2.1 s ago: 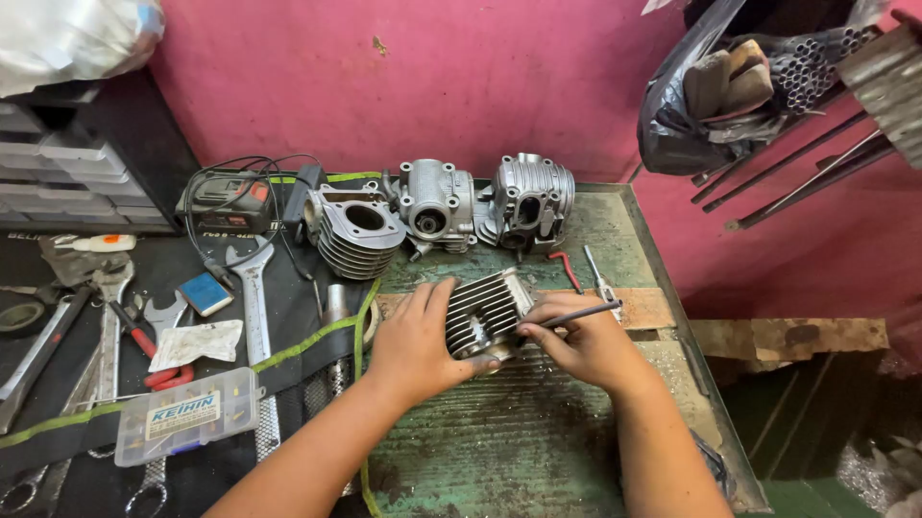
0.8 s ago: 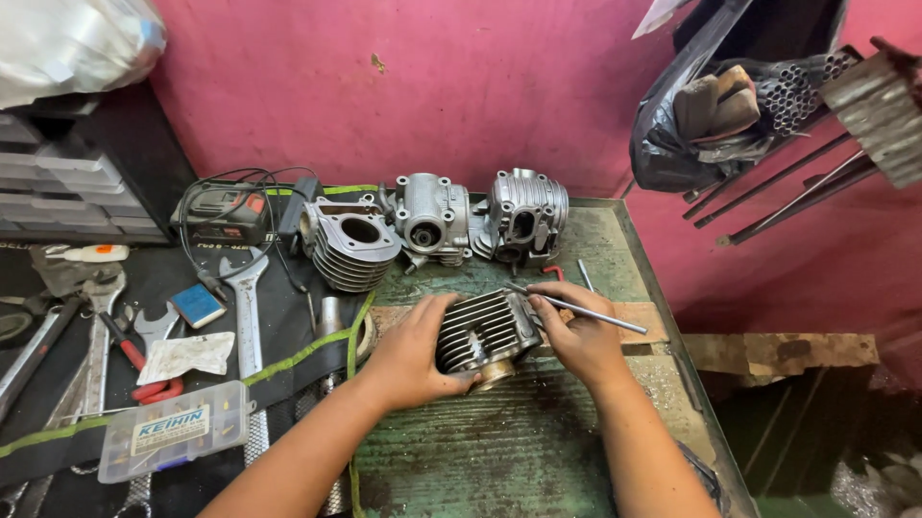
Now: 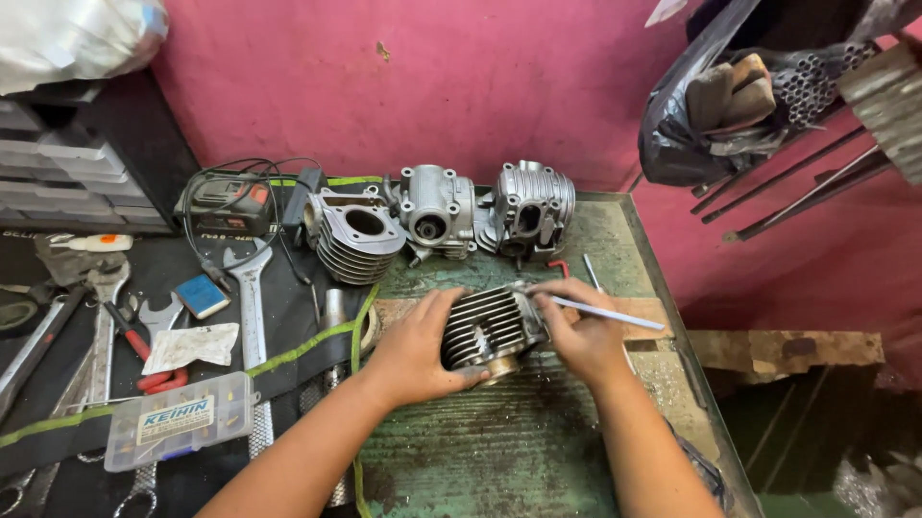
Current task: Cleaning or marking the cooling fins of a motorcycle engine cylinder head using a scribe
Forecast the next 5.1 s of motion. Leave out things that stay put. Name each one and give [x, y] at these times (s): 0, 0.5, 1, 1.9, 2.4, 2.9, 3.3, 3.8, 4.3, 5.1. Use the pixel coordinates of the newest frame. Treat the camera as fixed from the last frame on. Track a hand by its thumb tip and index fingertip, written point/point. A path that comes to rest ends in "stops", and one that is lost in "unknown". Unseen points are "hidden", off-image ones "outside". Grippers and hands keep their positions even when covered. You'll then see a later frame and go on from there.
thin metal scribe rod: [592, 309] [551, 334] [542, 332] [558, 313] [532, 302] [566, 287] [545, 319] [518, 347] [522, 334] [561, 318]
right hand: [536, 294]/[528, 293] [502, 308]/[495, 304] [501, 308]/[495, 306] [508, 303]/[501, 303] [490, 308]/[478, 302] [529, 292]/[517, 286] [497, 325]/[491, 321] [485, 337]/[483, 330] [504, 320]/[486, 318] [515, 321]/[506, 322]

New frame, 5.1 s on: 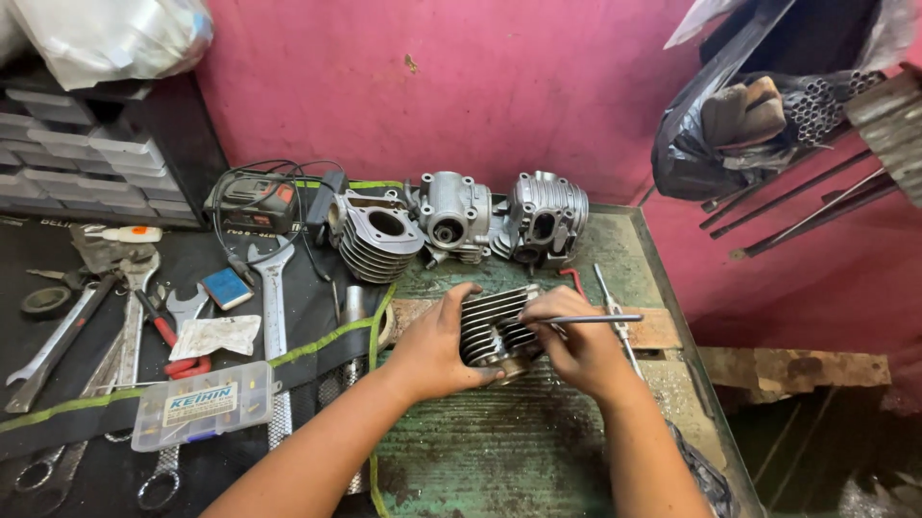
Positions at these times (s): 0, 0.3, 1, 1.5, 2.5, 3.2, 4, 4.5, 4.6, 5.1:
thin metal scribe rod: [576, 319] [546, 321] [536, 309] [544, 310] [564, 313] [555, 304] [544, 305] [569, 299] [561, 303] [532, 313]
right hand: [531, 321]/[522, 321] [514, 326]/[504, 324] [511, 314]/[505, 313] [527, 311]/[520, 309] [516, 323]/[511, 323] [516, 318]/[511, 319] [522, 317]/[516, 316] [544, 313]/[538, 307] [539, 316]/[531, 310] [515, 322]/[508, 317]

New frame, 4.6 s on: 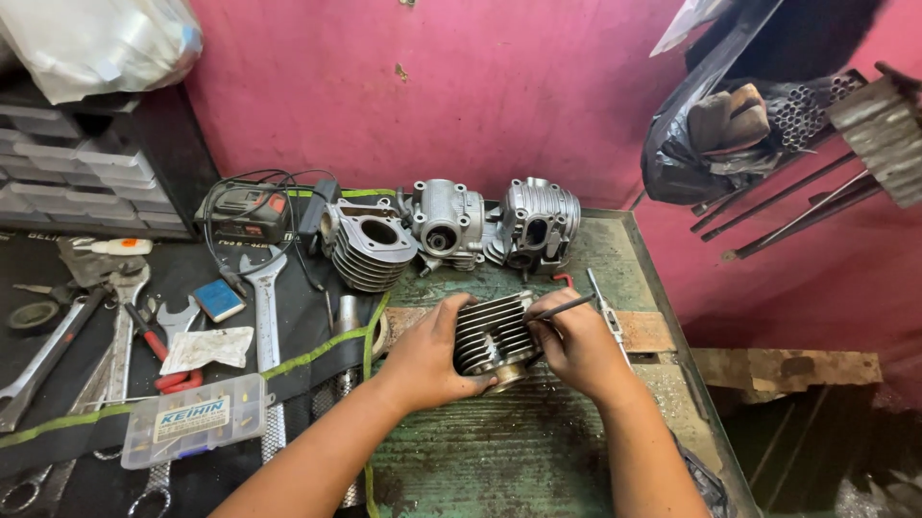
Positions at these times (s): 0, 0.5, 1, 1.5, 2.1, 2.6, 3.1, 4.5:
thin metal scribe rod: [555, 309] [526, 320] [523, 340] [517, 335] [504, 329] [515, 328] [539, 334] [551, 323]
right hand: [533, 323]/[526, 317] [509, 329]/[502, 324] [497, 348]/[496, 340] [505, 341]/[502, 340] [497, 341]/[493, 337] [499, 341]/[495, 337] [507, 347]/[506, 349] [514, 344]/[512, 347]

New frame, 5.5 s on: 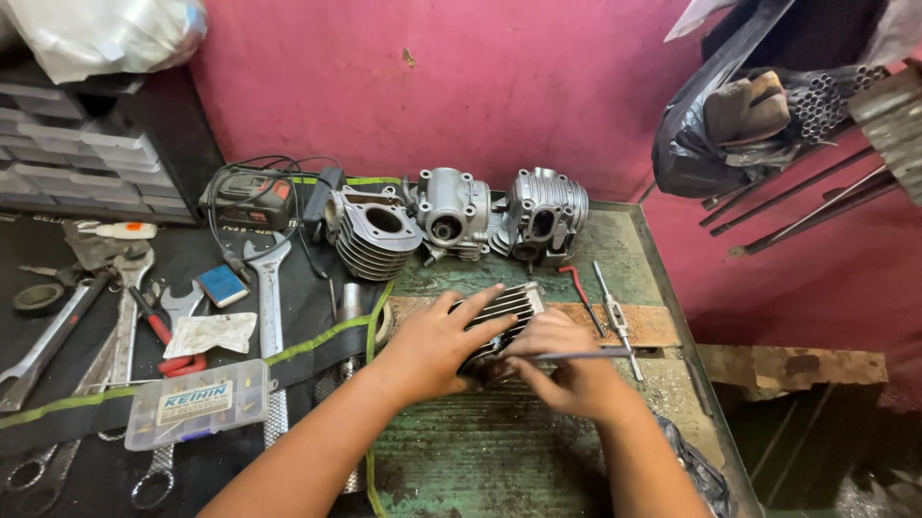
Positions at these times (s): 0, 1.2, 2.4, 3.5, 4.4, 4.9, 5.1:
finned metal engine cylinder: [498, 328] [495, 321] [501, 308] [498, 302] [498, 311] stops
thin metal scribe rod: [568, 355] [602, 318] [571, 308] [584, 316] [577, 334] [625, 334] [647, 318]
left hand: [467, 385]/[508, 318] [500, 376]/[478, 285] [505, 349]/[498, 276] [460, 326]/[477, 264] [465, 358]/[482, 263] [504, 376]/[478, 276] [507, 368]/[473, 283]
right hand: [511, 358]/[499, 361] [555, 297]/[539, 292] [548, 280]/[532, 278] [556, 285]/[555, 296] [554, 297]/[541, 285] [580, 303]/[567, 281] [580, 296]/[561, 290]

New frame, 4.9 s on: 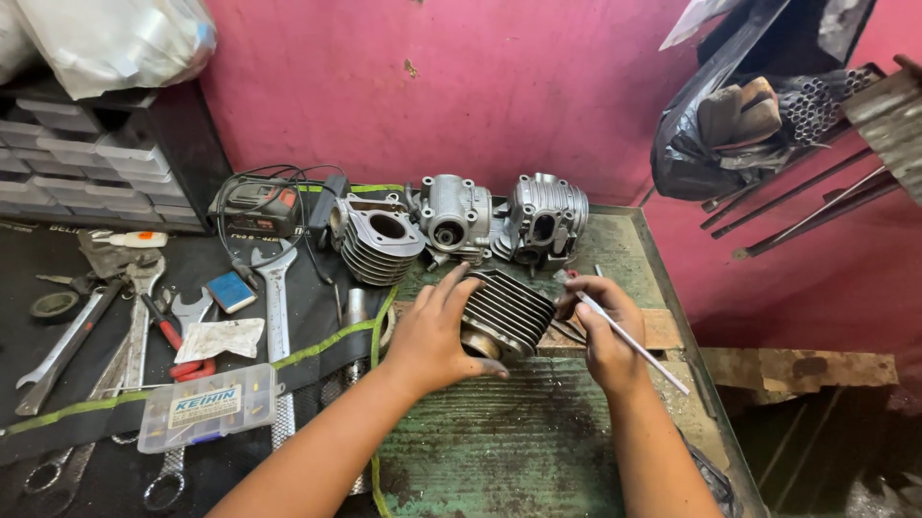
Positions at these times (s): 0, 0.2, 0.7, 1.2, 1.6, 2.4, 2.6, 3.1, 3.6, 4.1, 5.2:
thin metal scribe rod: [625, 335] [646, 320] [610, 305] [600, 314] [590, 323] [600, 299] [595, 310] [589, 323] stops
left hand: [506, 379]/[479, 280] [509, 370]/[475, 287] [509, 378]/[483, 280] [509, 385]/[495, 293] stops
right hand: [580, 305]/[567, 284] [580, 298]/[562, 293] [552, 317]/[550, 317] [539, 327]/[537, 325] [547, 327]/[544, 324] [550, 310]/[545, 309] [544, 315]/[538, 314] [536, 325]/[530, 324] stops

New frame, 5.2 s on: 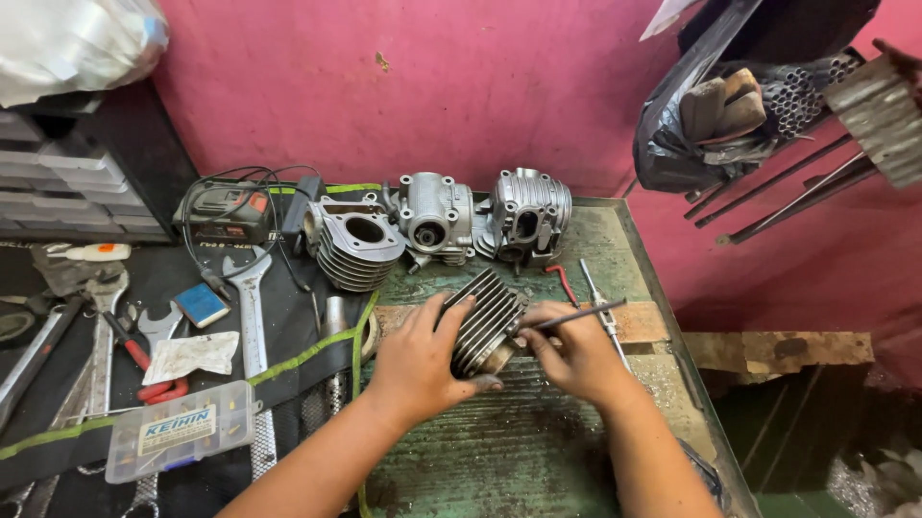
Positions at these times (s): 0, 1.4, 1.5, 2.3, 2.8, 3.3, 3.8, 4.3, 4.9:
thin metal scribe rod: [571, 317] [571, 304] [573, 297] [575, 302] [575, 297] [577, 292] [576, 299] [578, 295] [574, 302]
right hand: [521, 329]/[514, 330] [520, 322]/[515, 321] [528, 315]/[524, 316] [521, 320]/[523, 323] [525, 316]/[524, 319] [530, 311]/[529, 314] [525, 322]/[521, 320] [532, 314]/[533, 317] [520, 325]/[522, 322]

